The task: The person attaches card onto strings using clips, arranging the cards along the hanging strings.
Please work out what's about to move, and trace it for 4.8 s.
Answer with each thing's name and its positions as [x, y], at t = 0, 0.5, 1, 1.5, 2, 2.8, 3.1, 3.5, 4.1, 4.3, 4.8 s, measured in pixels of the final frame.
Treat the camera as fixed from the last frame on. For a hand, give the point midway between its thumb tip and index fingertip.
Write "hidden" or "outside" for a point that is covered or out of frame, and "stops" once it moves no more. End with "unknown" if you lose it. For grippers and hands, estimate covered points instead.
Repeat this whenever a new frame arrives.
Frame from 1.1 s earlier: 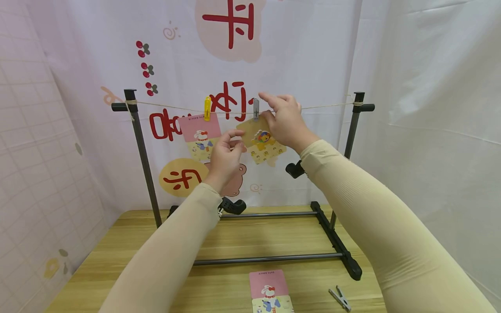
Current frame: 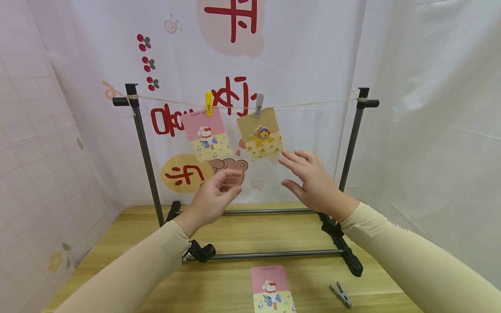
left hand: [242, 183] [248, 238] [250, 278] [256, 282] [256, 285] [260, 287] [257, 291] [254, 295] stops
right hand: [282, 172] [301, 223] [317, 270] [330, 285] [332, 290] [331, 291] [330, 292] [330, 292] [326, 292] stops

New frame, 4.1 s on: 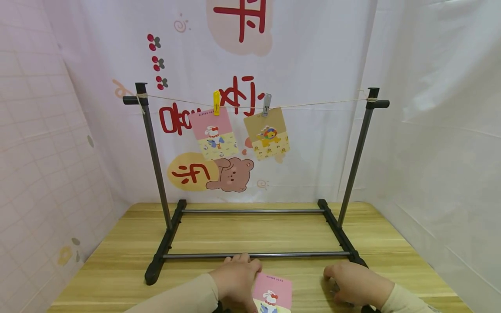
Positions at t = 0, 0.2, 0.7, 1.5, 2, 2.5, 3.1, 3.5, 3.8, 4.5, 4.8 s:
pink and yellow cartoon card: [272, 298] [271, 298] [272, 298] [271, 297] [273, 296] [274, 286] [272, 246] [268, 227] [267, 217] [268, 203] [269, 198]
gray clothespin: hidden hidden hidden hidden hidden hidden hidden [330, 278] [322, 266] [316, 230] [314, 217]
left hand: [260, 298] [260, 298] [260, 296] [259, 296] [262, 297] [264, 285] [262, 244] [261, 227] [261, 217] [262, 203] [264, 197]
right hand: [332, 294] [331, 294] [331, 293] [332, 294] [331, 294] [331, 295] [331, 293] [325, 287] [319, 276] [312, 235] [311, 223]

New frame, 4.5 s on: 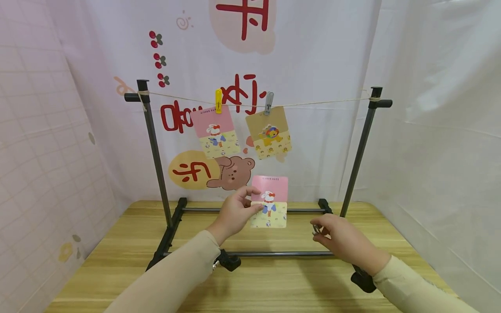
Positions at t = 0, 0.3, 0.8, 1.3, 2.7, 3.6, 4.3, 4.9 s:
pink and yellow cartoon card: [269, 202] [271, 197] [277, 190] [281, 179] [303, 145] [305, 132] [308, 130] [307, 129]
gray clothespin: [317, 230] [315, 217] [313, 201] [312, 187] [320, 126] [318, 97] stops
left hand: [263, 202] [265, 196] [271, 189] [276, 178] [298, 143] [300, 131] stops
right hand: [313, 234] [312, 222] [310, 203] [309, 190] [322, 125] [322, 96] [322, 94] [320, 91]

